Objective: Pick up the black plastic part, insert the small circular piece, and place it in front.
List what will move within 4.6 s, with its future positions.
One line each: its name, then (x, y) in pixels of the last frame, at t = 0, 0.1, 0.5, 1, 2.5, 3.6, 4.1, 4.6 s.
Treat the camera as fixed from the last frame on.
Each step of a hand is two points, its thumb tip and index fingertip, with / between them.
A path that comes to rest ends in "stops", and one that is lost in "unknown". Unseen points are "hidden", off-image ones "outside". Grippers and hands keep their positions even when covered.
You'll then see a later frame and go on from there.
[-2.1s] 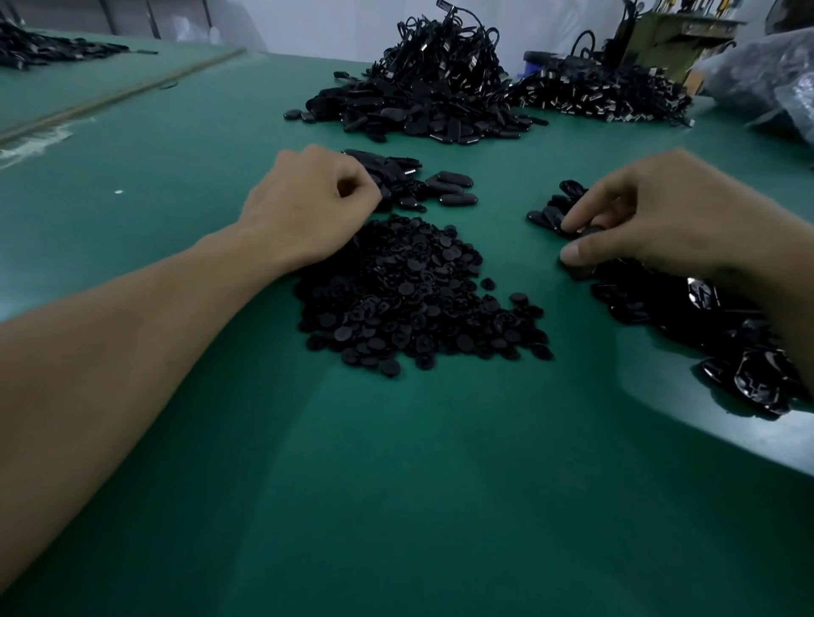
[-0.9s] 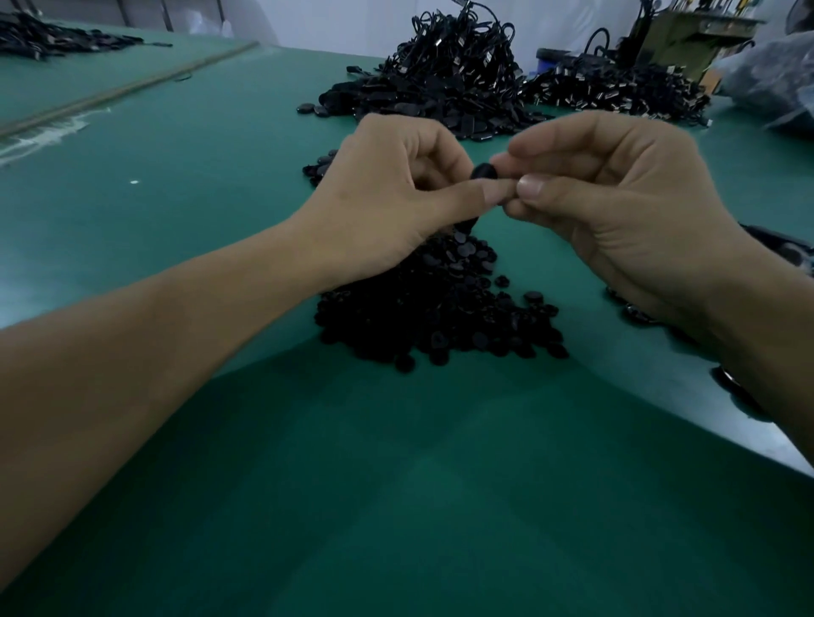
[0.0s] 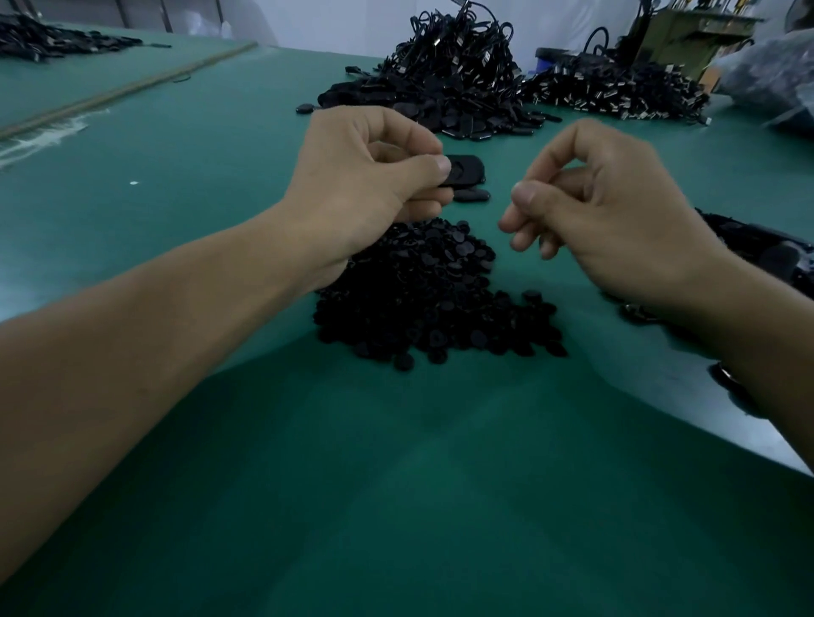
black oval plastic part: (463, 170) (466, 173) (484, 180) (493, 184) (477, 182) (498, 174) (349, 167) hidden
left hand: (441, 170)/(433, 163) (445, 173)/(440, 162) (465, 190)/(465, 172) (484, 198)/(485, 180) (473, 194)/(469, 173) (482, 180)/(477, 165) (345, 185)/(342, 171) (337, 164)/(365, 141)
right hand: (516, 187)/(529, 191) (507, 180)/(517, 181) (507, 178)/(507, 170) (502, 185)/(507, 172) (493, 193)/(492, 191) (517, 179)/(500, 173) (581, 277)/(598, 264) (589, 222)/(586, 240)

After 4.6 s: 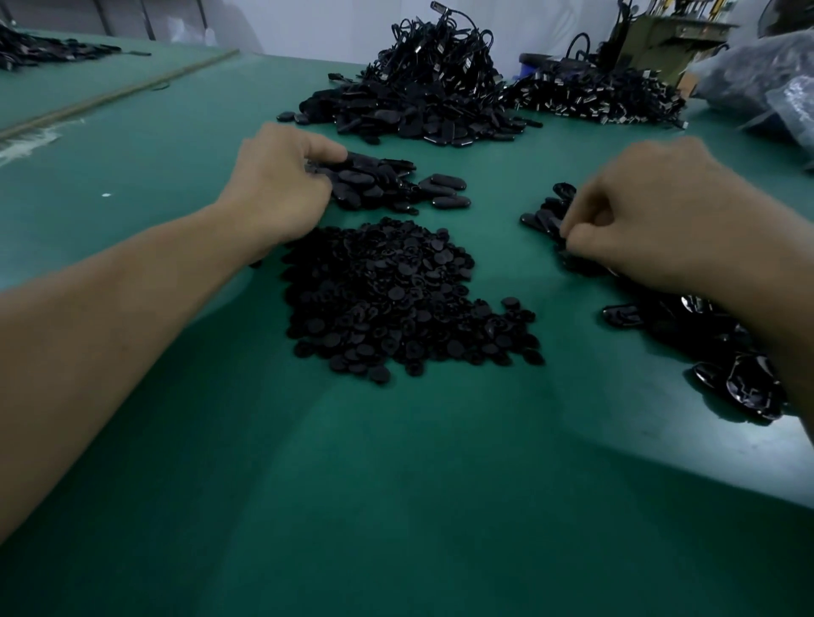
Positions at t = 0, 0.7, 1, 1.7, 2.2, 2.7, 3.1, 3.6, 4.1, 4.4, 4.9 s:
black oval plastic part: hidden (479, 210) (480, 204) (434, 203) (448, 194) (470, 198) (473, 202) (456, 199) (457, 198) (455, 204) (465, 200)
small black round button: hidden hidden hidden (500, 303) (486, 209) hidden hidden hidden hidden hidden hidden
left hand: (315, 173)/(344, 150) (456, 162)/(456, 178) (470, 213)/(476, 185) (429, 175)/(420, 178) (429, 199)/(430, 182) (460, 209)/(458, 189) (457, 216)/(467, 193) (465, 201)/(465, 187) (458, 209)/(459, 176) (453, 218)/(445, 197) (466, 209)/(450, 180)
right hand: (566, 229)/(563, 247) (500, 216)/(490, 194) (496, 192)/(504, 152) (483, 304)/(494, 298) (485, 213)/(487, 208) (480, 193)/(481, 186) (480, 199)/(515, 180) (479, 203)/(510, 205) (462, 209)/(461, 189) (469, 213)/(468, 209) (483, 207)/(485, 210)

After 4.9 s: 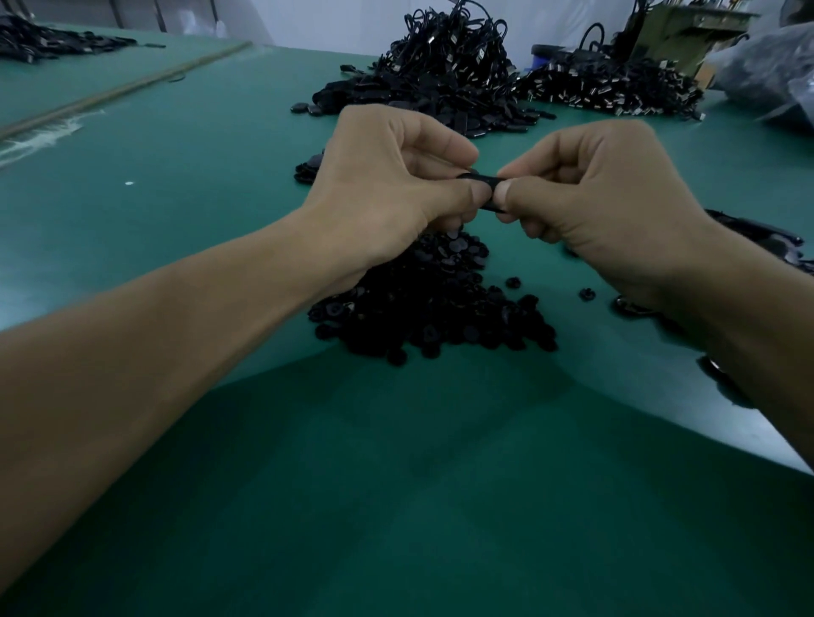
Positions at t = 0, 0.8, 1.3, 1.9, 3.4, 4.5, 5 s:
black oval plastic part: (482, 187) (341, 168) hidden hidden hidden hidden hidden
black oval plastic part: hidden hidden (531, 217) (491, 199) (463, 181) (486, 180) (451, 177)
small black round button: (513, 282) (513, 282) (513, 282) (513, 282) (496, 190) hidden hidden
left hand: (482, 196)/(468, 168) (341, 183)/(338, 168) (375, 166)/(396, 142) (473, 196)/(481, 188) (443, 185)/(453, 168) (473, 189)/(482, 169) (459, 186)/(465, 169)
right hand: (499, 195)/(502, 197) (550, 236)/(567, 249) (552, 214)/(524, 214) (503, 200)/(501, 184) (492, 195)/(500, 189) (491, 185)/(521, 171) (483, 193)/(498, 179)

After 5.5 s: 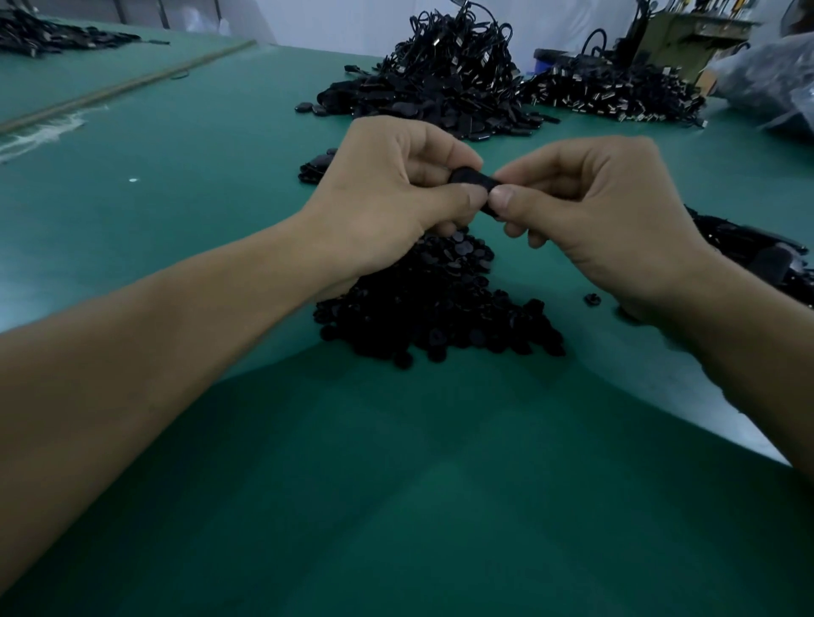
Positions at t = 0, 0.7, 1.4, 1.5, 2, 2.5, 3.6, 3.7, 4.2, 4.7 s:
black oval plastic part: (474, 183) (481, 192) (375, 174) (365, 177) hidden hidden hidden hidden hidden hidden
black oval plastic part: hidden hidden hidden hidden (580, 218) (526, 205) (472, 188) (474, 187) (459, 189) (443, 175)
left hand: (476, 201)/(473, 179) (480, 213)/(478, 191) (362, 161)/(352, 136) (349, 167)/(346, 137) (368, 190)/(347, 130) (435, 172)/(447, 164) (453, 179)/(459, 173) (454, 181)/(460, 176) (443, 174)/(474, 174) (453, 176)/(460, 151)
right hand: (489, 195)/(494, 189) (498, 205)/(503, 208) (586, 217)/(581, 208) (580, 230)/(585, 227) (566, 225)/(567, 220) (538, 203)/(530, 210) (485, 243)/(490, 232) (479, 257)/(483, 245) (474, 265)/(474, 258) (482, 247)/(493, 248)

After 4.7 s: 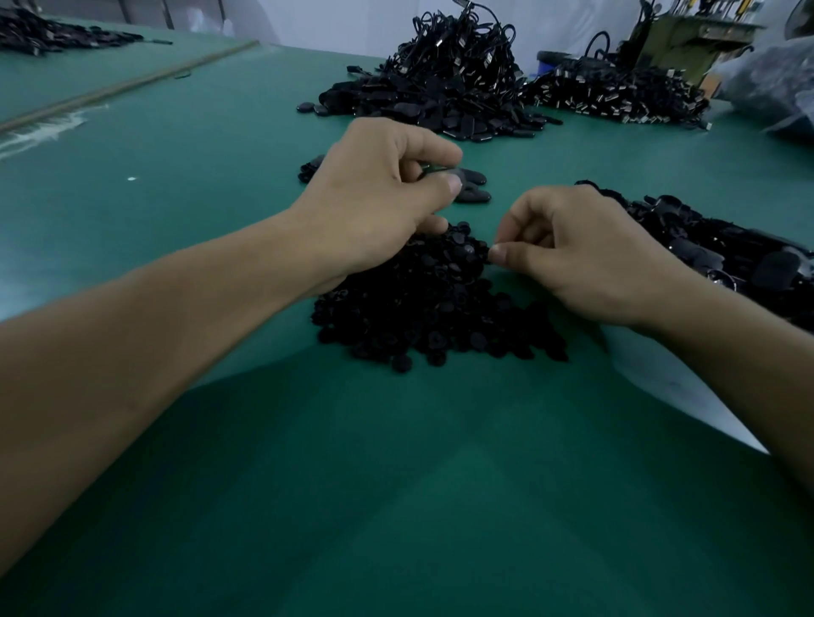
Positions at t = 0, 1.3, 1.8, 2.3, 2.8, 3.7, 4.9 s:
black oval plastic part: (444, 176) (466, 180) (486, 169) (497, 182) (497, 180) (463, 177) (485, 184)
small black round button: (491, 248) (498, 181) hidden hidden hidden hidden hidden
left hand: (454, 177)/(462, 151) (467, 159)/(470, 154) (466, 180)/(470, 169) (477, 189)/(491, 177) (477, 182)/(495, 171) (465, 182)/(475, 173) (484, 196)/(482, 188)
right hand: (483, 249)/(495, 250) (498, 179)/(499, 169) (494, 174)/(510, 151) (505, 181)/(550, 157) (513, 191)/(572, 175) (490, 188)/(505, 172) (494, 193)/(505, 191)

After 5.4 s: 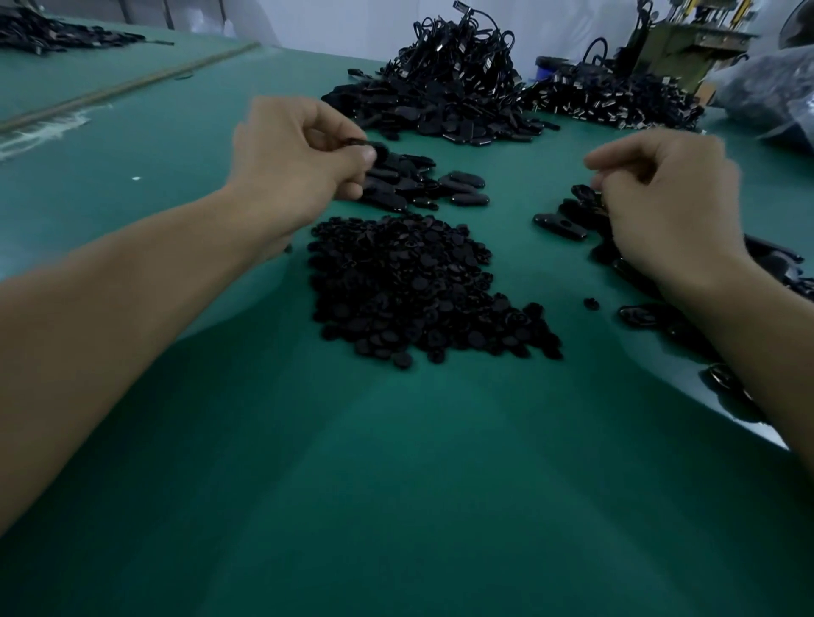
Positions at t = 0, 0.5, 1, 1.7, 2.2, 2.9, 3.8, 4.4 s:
black oval plastic part: (369, 150) (339, 167) hidden hidden hidden hidden hidden hidden
black oval plastic part: hidden hidden (556, 223) (484, 205) (481, 203) (444, 150) (456, 186) (472, 185)
small black round button: hidden hidden hidden hidden hidden hidden (497, 214) (490, 185)
left hand: (369, 155)/(360, 149) (351, 181)/(342, 158) (375, 178)/(396, 167) (463, 208)/(467, 195) (465, 204)/(469, 194) (457, 157)/(457, 156) (438, 183)/(436, 169) (467, 203)/(464, 180)
right hand: (623, 171)/(579, 151) (555, 233)/(547, 222) (560, 240)/(556, 221) (495, 213)/(485, 189) (497, 204)/(491, 190) (482, 244)/(483, 241) (496, 216)/(474, 210) (491, 190)/(489, 177)

